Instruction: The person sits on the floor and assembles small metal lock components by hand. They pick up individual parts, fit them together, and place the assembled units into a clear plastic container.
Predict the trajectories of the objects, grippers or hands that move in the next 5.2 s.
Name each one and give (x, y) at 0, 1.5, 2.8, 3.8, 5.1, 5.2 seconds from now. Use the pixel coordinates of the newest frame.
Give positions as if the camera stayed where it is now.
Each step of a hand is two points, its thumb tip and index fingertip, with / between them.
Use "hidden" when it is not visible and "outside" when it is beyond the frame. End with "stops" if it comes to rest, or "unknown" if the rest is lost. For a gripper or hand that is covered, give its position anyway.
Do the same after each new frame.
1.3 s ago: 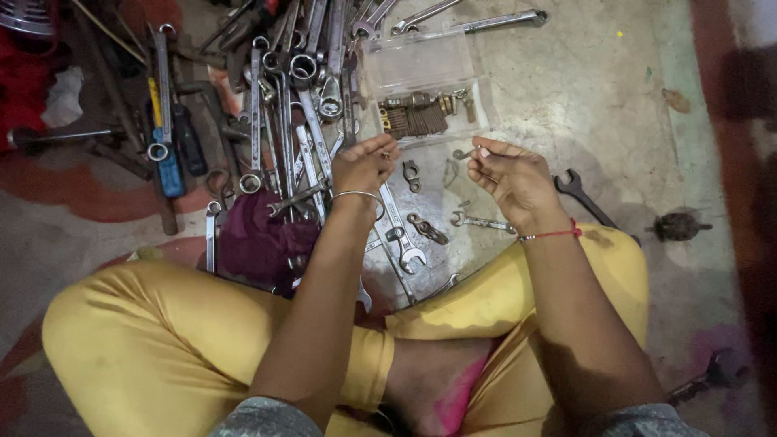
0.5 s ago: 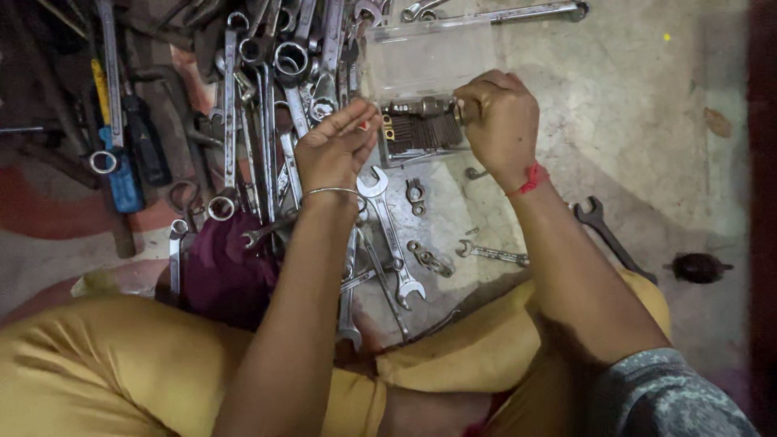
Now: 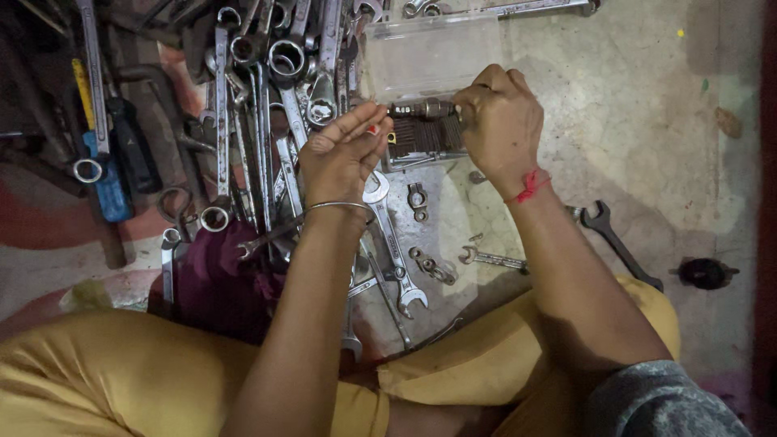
left hand: (377, 131)/(373, 106) (400, 150)/(400, 130) (403, 151)/(403, 130) (393, 139)/(399, 129) (399, 140)/(398, 125) (401, 141)/(399, 125)
right hand: (468, 105)/(458, 103) (468, 145)/(459, 110) (459, 144)/(453, 108) (477, 130)/(473, 117) (503, 123)/(498, 111) (498, 122)/(494, 109)

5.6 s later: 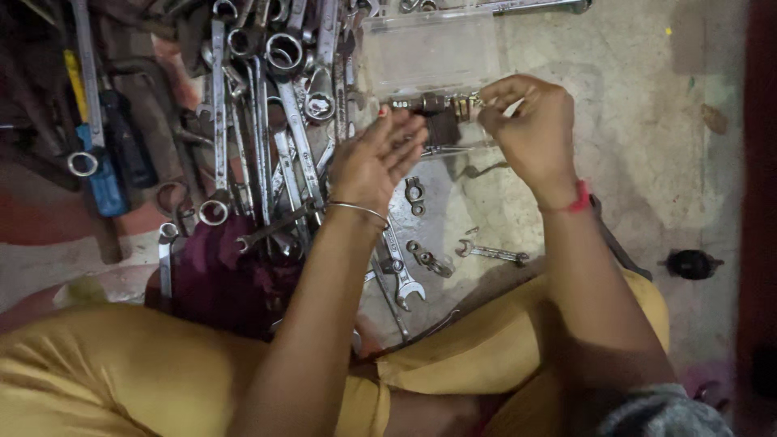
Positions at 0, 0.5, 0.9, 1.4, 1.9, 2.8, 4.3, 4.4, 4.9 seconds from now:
left hand: (384, 111)/(406, 114) (406, 115)/(428, 119) (395, 127)/(400, 110) (389, 121)/(396, 107) (389, 120)/(396, 109) (379, 97)/(425, 115) (382, 103)/(403, 99) (381, 105)/(403, 100) (393, 112)/(404, 106)
right hand: (486, 111)/(484, 96) (450, 146)/(448, 141) (508, 118)/(504, 98) (487, 127)/(471, 109) (499, 140)/(472, 127) (440, 146)/(435, 131) (513, 167)/(494, 150) stops

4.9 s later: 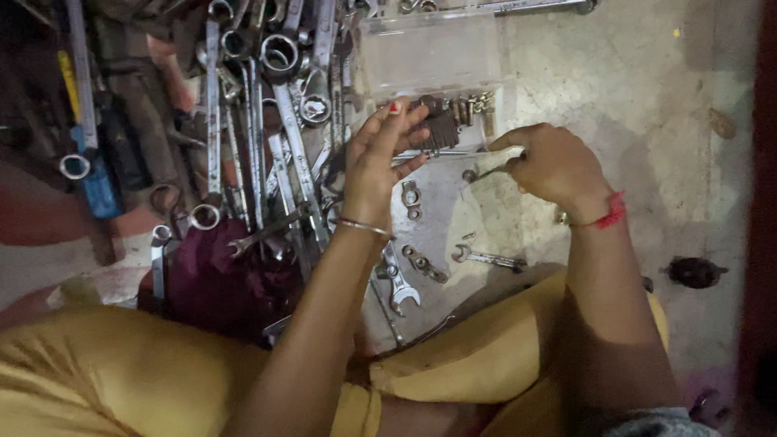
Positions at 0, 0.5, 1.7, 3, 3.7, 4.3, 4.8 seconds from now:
tiny metal screw: (469, 235) (469, 235) (469, 235) (481, 237) (498, 131) (481, 123) hidden
left hand: (396, 108)/(407, 101) (409, 107)/(384, 61) (403, 105)/(380, 66) (318, 108)/(312, 94) (325, 108)/(319, 99) (326, 113)/(324, 99) (412, 152)/(419, 147)
right hand: (512, 167)/(493, 151) (517, 167)/(493, 135) (508, 156)/(491, 119) (478, 247)/(468, 241) (503, 132)/(500, 118) (488, 127)/(482, 117) (524, 181)/(526, 159)

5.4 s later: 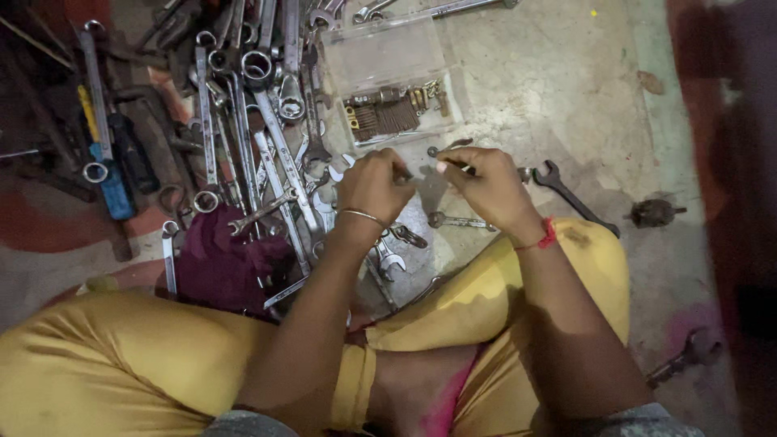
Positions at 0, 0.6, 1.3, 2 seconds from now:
dark metal ring clamp: (402, 177) (410, 135) (385, 110) (386, 111)
left hand: (410, 183)/(401, 173) (389, 149)/(391, 125) (333, 108)/(330, 93) (331, 112)/(327, 97)
right hand: (443, 173)/(440, 162) (427, 131)/(422, 124) (402, 100)/(396, 94) (419, 121)/(404, 118)

